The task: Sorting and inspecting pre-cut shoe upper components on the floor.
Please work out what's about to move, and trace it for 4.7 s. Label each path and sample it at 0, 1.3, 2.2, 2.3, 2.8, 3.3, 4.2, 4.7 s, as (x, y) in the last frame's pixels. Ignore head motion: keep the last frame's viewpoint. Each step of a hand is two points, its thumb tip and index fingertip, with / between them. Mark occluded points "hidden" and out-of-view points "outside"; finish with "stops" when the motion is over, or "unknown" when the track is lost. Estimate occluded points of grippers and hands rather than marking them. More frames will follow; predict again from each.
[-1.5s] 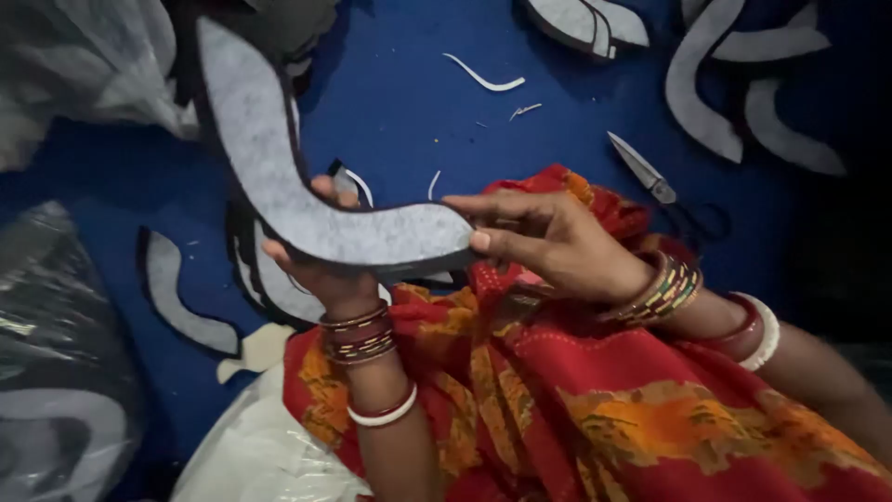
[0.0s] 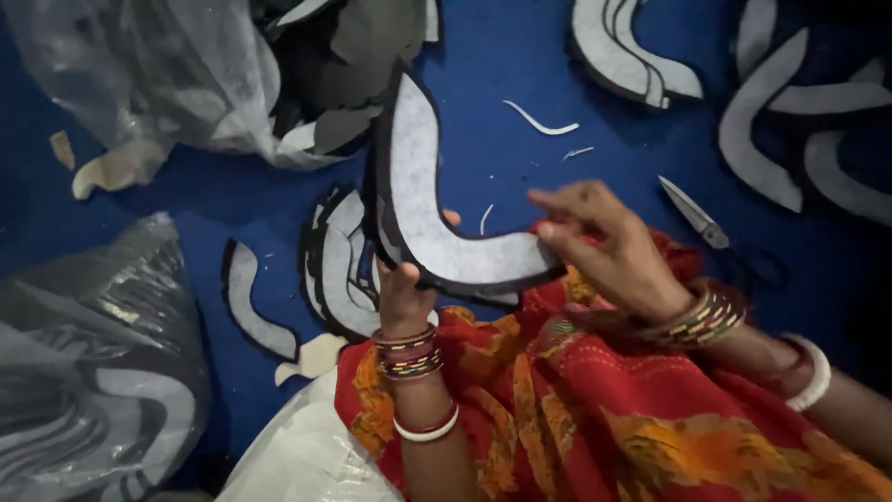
stack of curved black and grey shoe pieces: (387, 230) (476, 235) (439, 201) (446, 209) (458, 222) (432, 234) stops
curved grey shoe piece with black edge: (429, 244) (532, 195) (641, 58) stops
curved grey shoe piece with black edge: (734, 128) (734, 128) (756, 100) (753, 110) (492, 184) (439, 213) (440, 227) (440, 222)
left hand: (421, 260)/(424, 214) (498, 276)/(481, 211) (434, 229)/(444, 188) (446, 229)/(445, 193) (451, 239)/(452, 223) (434, 238)/(446, 189) (453, 253)/(449, 223) (463, 247)/(453, 225)
right hand: (546, 236)/(534, 198) (568, 175)/(581, 127) (723, 163)/(766, 125) (731, 165)/(775, 151) (545, 220)/(541, 194) (492, 227)/(493, 201) (495, 255)/(480, 218) (500, 252)/(492, 216)

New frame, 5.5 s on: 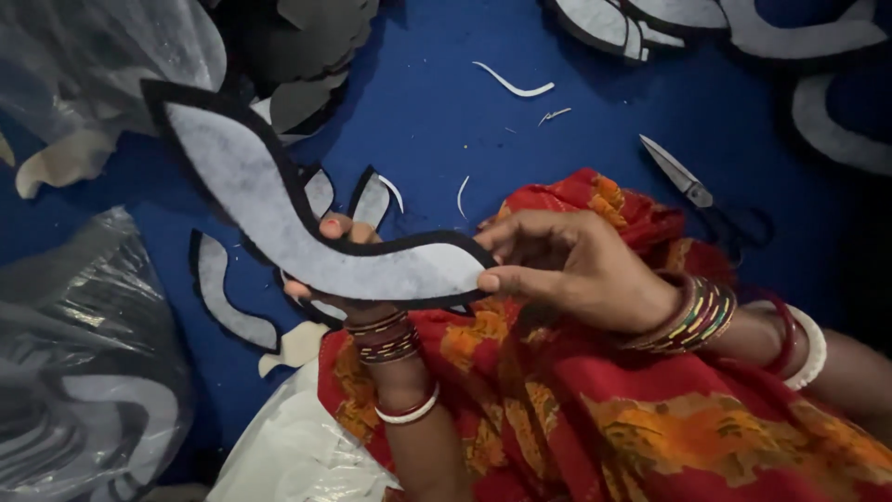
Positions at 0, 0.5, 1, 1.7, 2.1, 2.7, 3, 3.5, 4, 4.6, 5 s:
stack of curved black and grey shoe pieces: (286, 265) (301, 275) (318, 269) (451, 243) (440, 265) (428, 237) (338, 222) (375, 186) (391, 190) (421, 218) (398, 221)
curved grey shoe piece with black edge: (300, 251) (310, 255) (329, 272) (492, 209) (481, 270) (455, 237) (487, 194) (480, 158) stops
curved grey shoe piece with scalloped black edge: (815, 125) (815, 125) (815, 125) (815, 125) (815, 125) (815, 125) (815, 125) (848, 106) (877, 80) (624, 118) (324, 251)
left hand: (295, 287)/(335, 225) (305, 304)/(325, 236) (329, 289)/(373, 225) (472, 278)/(448, 210) (470, 293)/(463, 239) (437, 236)/(443, 220) (358, 211)/(347, 185) (369, 194)/(365, 158) (389, 190)/(384, 152) (398, 227)/(425, 177) (404, 228)/(418, 182)
right hand: (492, 281)/(473, 255) (505, 260)/(486, 253) (510, 275)/(470, 239) (513, 192)/(497, 113) (515, 171)/(518, 127) (531, 115)/(538, 103) (544, 119)/(543, 103) (848, 127)/outside (813, 141)/(884, 130) (694, 151)/(700, 111) (463, 238)/(449, 181)

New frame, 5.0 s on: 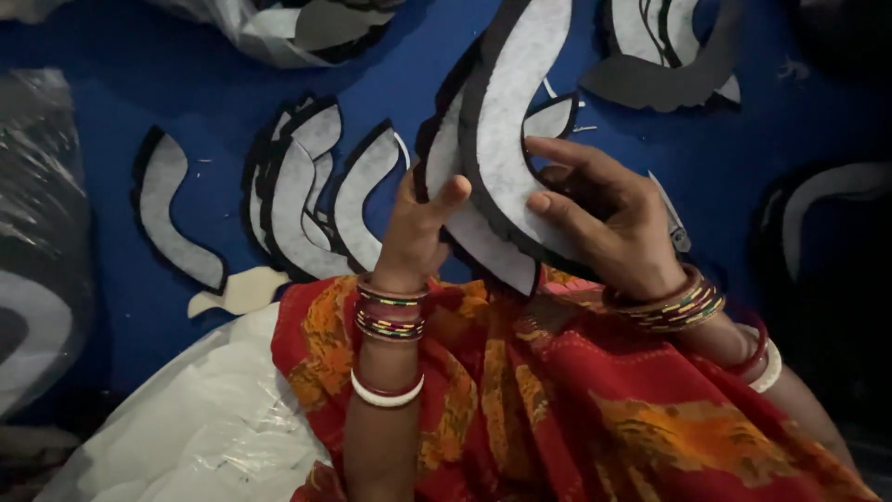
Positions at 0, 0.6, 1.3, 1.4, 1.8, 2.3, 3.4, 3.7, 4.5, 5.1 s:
stack of curved black and grey shoe pieces: (446, 174) (447, 174) (447, 172) (446, 170) (452, 168) (417, 206) (331, 203) (378, 198) (480, 236) (430, 159)
curved grey shoe piece with scalloped black edge: (502, 146) (483, 163) (499, 157) (502, 157) (549, 145) (494, 125) (405, 191) (433, 216) (587, 183) (679, 15)
left hand: (461, 181)/(472, 143) (477, 209)/(468, 156) (453, 216)/(479, 189) (485, 219)/(475, 148) (476, 179)/(492, 136) (398, 153)/(416, 103) (346, 242)/(388, 187) (399, 248)/(397, 212) (488, 273)/(507, 204) (409, 216)/(439, 184)
right hand: (532, 205)/(531, 145) (547, 211)/(535, 159) (543, 213)/(535, 165) (541, 215)/(535, 173) (539, 219)/(533, 178) (575, 192)/(546, 164) (549, 244)/(538, 215) (596, 183)/(587, 141) (641, 161)/(659, 136) outside

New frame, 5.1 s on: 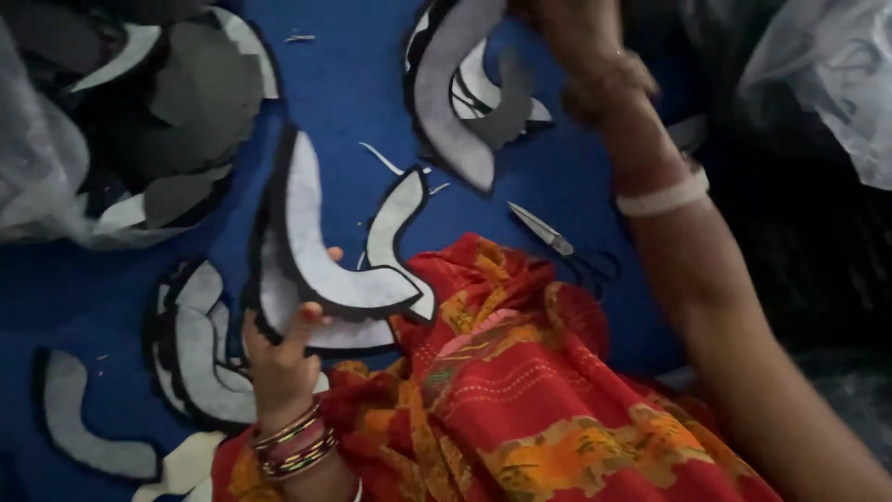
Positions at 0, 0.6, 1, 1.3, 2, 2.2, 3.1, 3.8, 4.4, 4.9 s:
stack of curved black and grey shoe pieces: (300, 279) (296, 270) (287, 277) (293, 281) (286, 282) (287, 295) (296, 304) (288, 307) (294, 311) (313, 300)
curved grey shoe piece with scalloped black edge: (435, 98) (465, 147) stops
curved shoe piece, grey with black reverse: (511, 112) (498, 79) (531, 91) (558, 100) (473, 99) stops
curved grey shoe piece with scalloped black edge: (686, 134) (686, 134) (686, 134) (686, 134) (637, 152) (630, 172) (220, 363) (215, 382) (241, 366) (317, 304)
left hand: (304, 336)/(313, 301) (310, 292)/(305, 263) (303, 296)/(295, 264) (304, 295)/(300, 264) (294, 299)/(302, 273) (302, 310)/(305, 276) (328, 323)/(311, 314) (283, 321)/(308, 269) (304, 326)/(315, 267) (328, 334)/(341, 302)
right hand: (538, 18)/(542, 11) (518, 125)/(498, 97) (570, 101)/(551, 97) (550, 54)/(525, 46) (605, 193)/(638, 179) (604, 200)/(648, 184) (363, 299)/(345, 263) (377, 307)/(360, 273) (381, 306)/(363, 273) (382, 307)/(380, 290)

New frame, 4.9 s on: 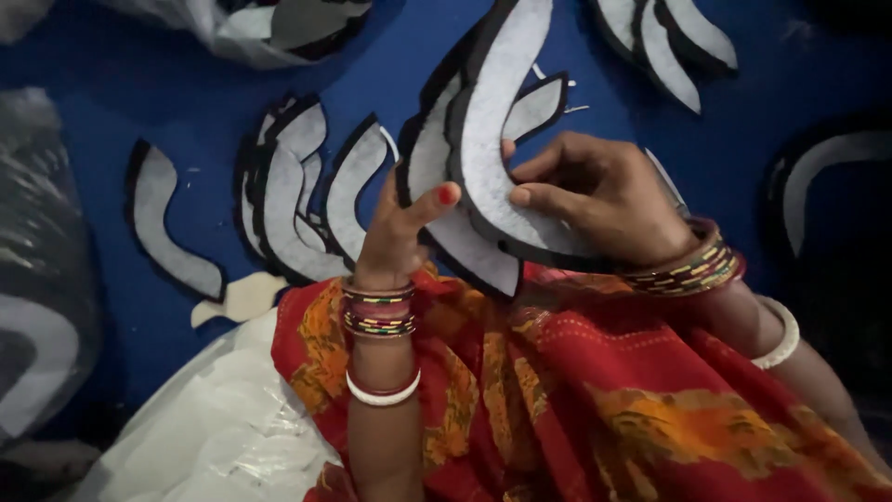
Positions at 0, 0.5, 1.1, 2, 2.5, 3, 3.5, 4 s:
stack of curved black and grey shoe pieces: (432, 174) (388, 184) (290, 196) (385, 203) (431, 245) (386, 173) (347, 148) (406, 163)
curved grey shoe piece with scalloped black edge: (482, 160) (439, 146) (277, 206) (432, 212) (502, 235) (576, 136) (664, 18) (664, 18)
curved grey shoe piece with scalloped black edge: (808, 163) (808, 163) (808, 163) (808, 163) (808, 163) (808, 163) (764, 123) (790, 164)
left hand: (429, 216)/(465, 183) (419, 179)/(438, 130) (289, 269)/(307, 160) (410, 262)/(384, 191) (442, 296)/(452, 231) (369, 249)/(392, 206) (346, 182)/(322, 152) (394, 211)/(408, 168)
right hand: (524, 195)/(523, 179) (519, 200)/(516, 174) (511, 253)/(496, 225) (561, 174)/(563, 108) (609, 144)/(607, 107) unknown

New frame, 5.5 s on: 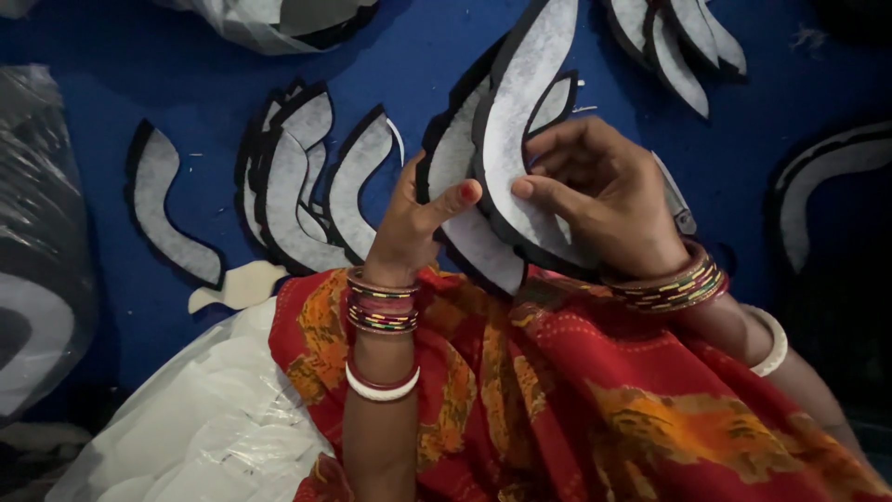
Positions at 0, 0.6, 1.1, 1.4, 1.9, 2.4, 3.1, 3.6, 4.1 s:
stack of curved black and grey shoe pieces: (449, 174) (432, 175) (326, 192) (286, 205) (282, 198) (356, 186) (406, 206) (442, 213) (445, 228)
curved grey shoe piece with scalloped black edge: (506, 153) (496, 149) (368, 151) (312, 178) (333, 169) (412, 194) (485, 221) (514, 225) (521, 229)
left hand: (468, 186)/(479, 150) (423, 222)/(462, 190) (326, 204)/(358, 137) (297, 237)/(355, 188) (316, 224)/(349, 163) (378, 226)/(371, 188) (408, 244)/(399, 199) (444, 237)/(440, 196) (443, 249)/(459, 216)
right hand: (523, 187)/(534, 152) (514, 187)/(534, 170) (543, 229)/(520, 198) (525, 257)/(516, 240) (538, 225)/(537, 215) (559, 196)/(550, 171) (628, 99)/(612, 79) (639, 87)/(613, 64) (625, 93)/(605, 57)

